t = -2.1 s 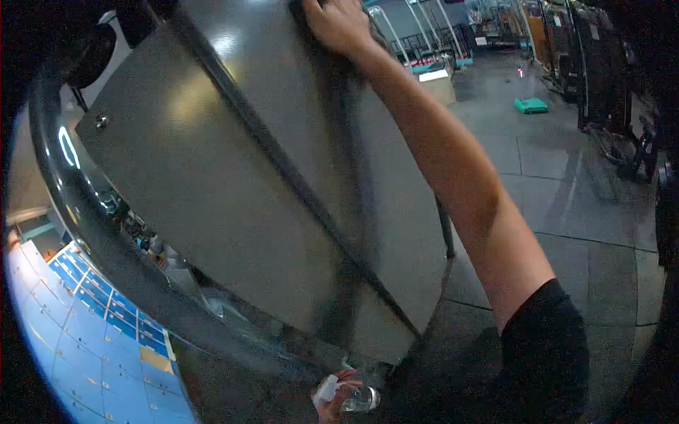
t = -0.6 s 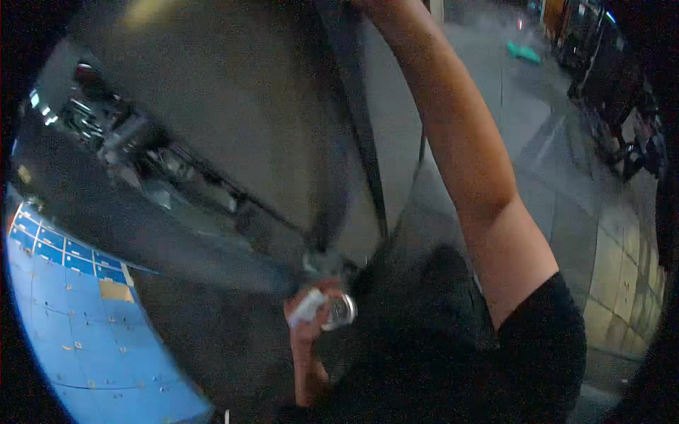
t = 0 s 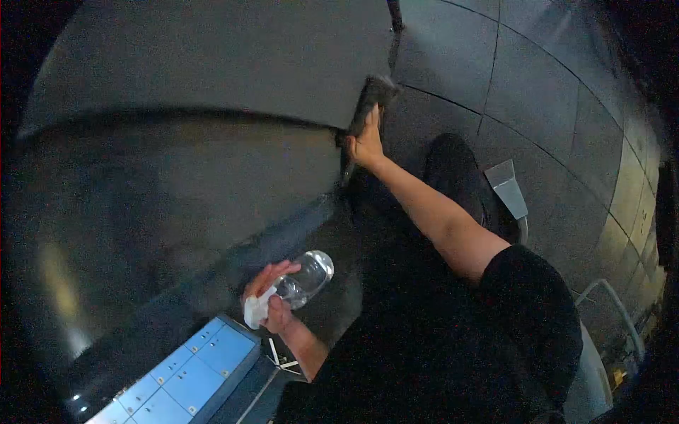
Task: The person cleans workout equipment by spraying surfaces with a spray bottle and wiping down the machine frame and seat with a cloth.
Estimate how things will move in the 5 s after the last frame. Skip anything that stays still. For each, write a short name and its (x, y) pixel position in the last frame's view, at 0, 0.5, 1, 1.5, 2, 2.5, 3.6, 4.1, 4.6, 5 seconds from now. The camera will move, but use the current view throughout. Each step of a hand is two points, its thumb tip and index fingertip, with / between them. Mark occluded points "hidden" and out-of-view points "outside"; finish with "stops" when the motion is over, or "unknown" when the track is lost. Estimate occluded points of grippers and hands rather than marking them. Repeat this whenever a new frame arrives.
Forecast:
clear spray bottle with white trigger: (293, 286) (288, 292) (290, 297) (330, 253) hidden hidden (404, 185) (396, 147) (396, 151) (386, 141)
dark gray cleaning cloth: (371, 106) (345, 59) hidden (420, 63) (542, 81) (551, 54) hidden hidden hidden hidden
left hand: (272, 301)/(265, 265) (278, 293)/(269, 257) (281, 289)/(275, 266) (316, 219)/(313, 205) unknown
right hand: (343, 138)/(367, 106) (316, 115)/(329, 70) unknown

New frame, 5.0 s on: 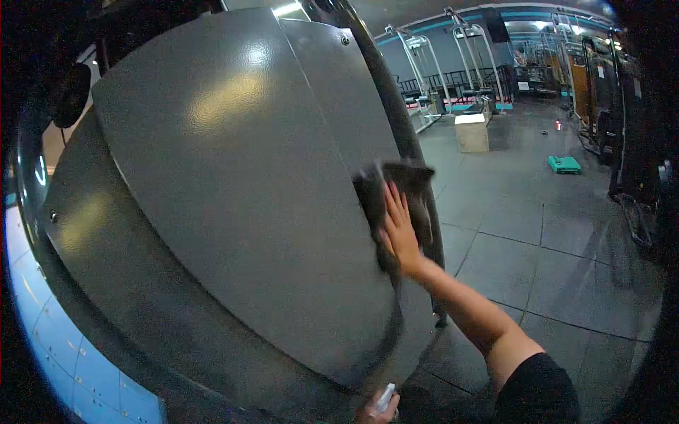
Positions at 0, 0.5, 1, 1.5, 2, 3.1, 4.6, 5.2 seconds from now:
clear spray bottle with white trigger: (386, 403) (391, 404) (402, 402) (401, 398) (405, 391) (386, 407) stops
dark gray cleaning cloth: (393, 210) (333, 49) (420, 295) (424, 287) (428, 277) (412, 332) hidden (411, 306)
left hand: (394, 392)/(389, 398) (405, 401)/(402, 398) (414, 394)/(410, 390) (414, 394)/(412, 389) (414, 384)/(413, 380) (393, 402)/(393, 399) (398, 399)/(398, 396) (395, 404)/(394, 401)
right hand: (374, 229)/(375, 197) (299, 46)/(293, 13) (416, 299)/(425, 287) (367, 146)/(388, 106) (412, 287)/(432, 268) (417, 323)/(415, 316) (355, 190)/(342, 195) (410, 296)/(413, 297)

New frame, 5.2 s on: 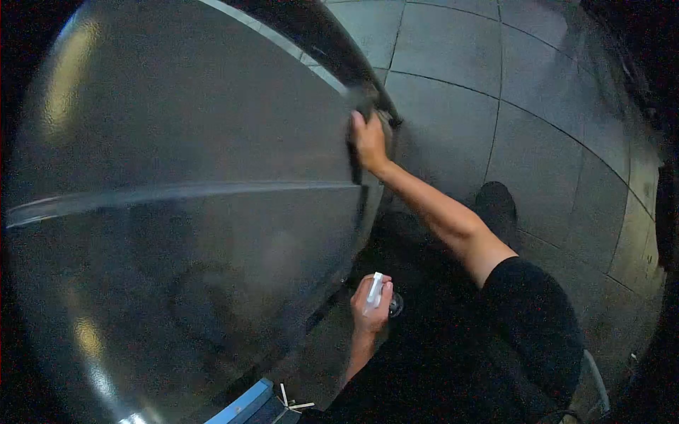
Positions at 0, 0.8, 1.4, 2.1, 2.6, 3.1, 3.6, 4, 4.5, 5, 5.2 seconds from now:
clear spray bottle with white trigger: (382, 296) (370, 298) (370, 299) (371, 290) (345, 279) (408, 347) outside hidden hidden hidden hidden
dark gray cleaning cloth: (361, 125) (370, 148) (375, 177) (304, 164) (458, 171) (536, 206) (573, 159) (578, 35) hidden outside outside
left hand: (388, 284)/(385, 280) (377, 288)/(376, 284) (376, 288)/(374, 285) (375, 279)/(373, 276) (358, 265)/(357, 260) (401, 325)/(398, 312) unknown
right hand: (353, 113)/(358, 109) (368, 157)/(375, 138) (379, 167)/(369, 178) (317, 176)/(321, 183) (497, 182)/(480, 168) (554, 222)/(536, 201) (611, 188)/(587, 142) (584, 45)/outside unknown

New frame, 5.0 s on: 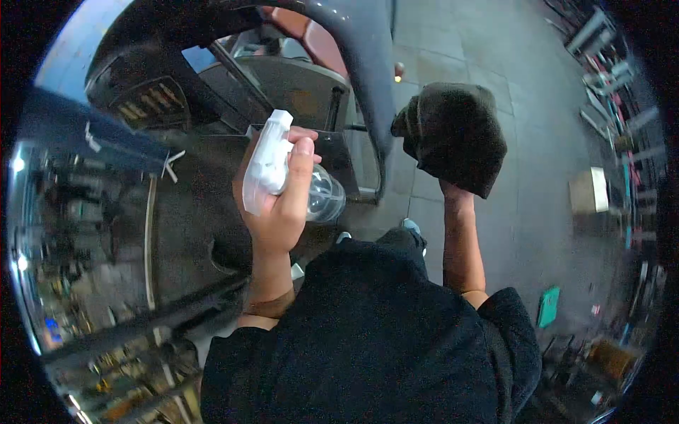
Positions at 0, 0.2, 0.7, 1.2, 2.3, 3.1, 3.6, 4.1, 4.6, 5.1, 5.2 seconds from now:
clear spray bottle with white trigger: (299, 180) (351, 183) (403, 223) (509, 241) (489, 104) (442, 62) (425, 46) (463, 86) (472, 82) stops
dark gray cleaning cloth: (452, 136) (440, 102) (418, 92) (440, 110) (372, 58) (251, 3) (232, 5) (365, 44) (352, 189) (327, 77) (315, 29)
left hand: (306, 143)/(306, 135) (346, 148)/(340, 141) (387, 194)/(379, 195) (497, 230)/(491, 233) (475, 95)/(471, 105) (431, 58)/(433, 74) (408, 32)/(415, 50) (458, 95)/(459, 99) (472, 92)/(472, 95) (475, 99)/(477, 104) (471, 97)/(472, 102)
right hand: (451, 151)/(459, 128) (468, 108)/(445, 91) (440, 67)/(413, 60) (455, 77)/(429, 80) (363, 30)/(347, 47) outside outside/(204, 10) (369, 44)/(352, 23) (367, 167)/(367, 185) outside/(138, 20) outside

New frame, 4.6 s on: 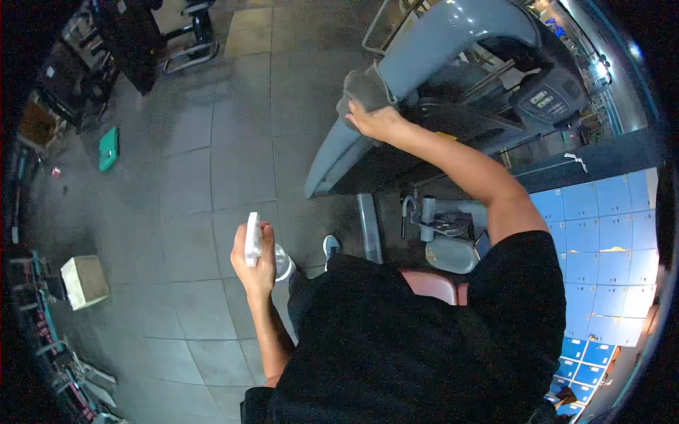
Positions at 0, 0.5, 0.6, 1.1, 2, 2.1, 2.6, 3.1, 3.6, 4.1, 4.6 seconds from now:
clear spray bottle with white trigger: (266, 251) (261, 233) (269, 228) (262, 246) (258, 249) (257, 249) (254, 249) (249, 247) (285, 218) (316, 172) (319, 169)
dark gray cleaning cloth: (366, 95) (449, 46) (476, 32) (428, 50) (440, 34) (422, 41) (396, 77) (412, 62) (380, 114) (372, 176) (394, 225)
left hand: (267, 228)/(264, 231) (265, 208)/(259, 210) (274, 201)/(269, 203) (265, 217)/(261, 220) (259, 222)/(257, 224) (258, 223)/(256, 225) (258, 221)/(254, 224) (256, 222)/(253, 226) (297, 198)/(293, 201) (333, 154)/(324, 155) (333, 156)/(319, 158)
right hand: (357, 126)/(353, 106) outside outside (425, 17)/(459, 9) (424, 11)/(432, 35) (401, 31)/(418, 51) (385, 59)/(404, 57) (418, 24)/(440, 28) (345, 107)/(364, 97) (358, 192)/(371, 178) (401, 236)/(398, 229)

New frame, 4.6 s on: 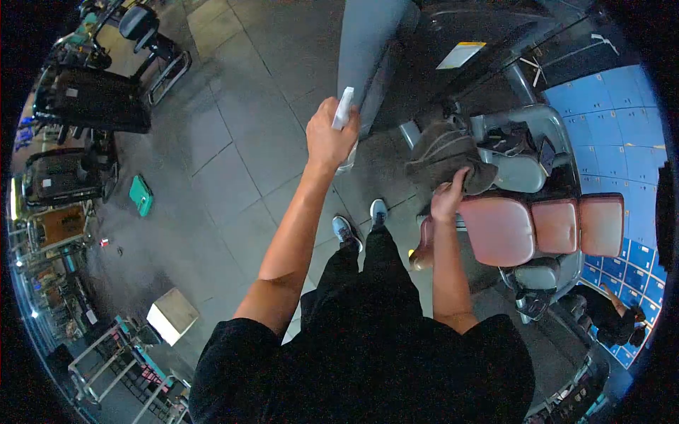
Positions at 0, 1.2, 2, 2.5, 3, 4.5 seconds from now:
clear spray bottle with white trigger: (346, 129) (338, 172) (332, 179) (335, 194) stops
dark gray cleaning cloth: (450, 157) (354, 128) (357, 99) (356, 117) (369, 65) (357, 100)
left hand: (355, 110)/(341, 117) (343, 163)/(339, 162) (336, 170)/(333, 169) (337, 186)/(334, 185) (334, 176)/(331, 175) (331, 181)/(330, 181)
right hand: (461, 168)/(455, 160) (344, 125)/(353, 119) (341, 99)/(352, 97) (346, 115)/(351, 109) (364, 40)/(385, 37) (354, 87)/(366, 78)

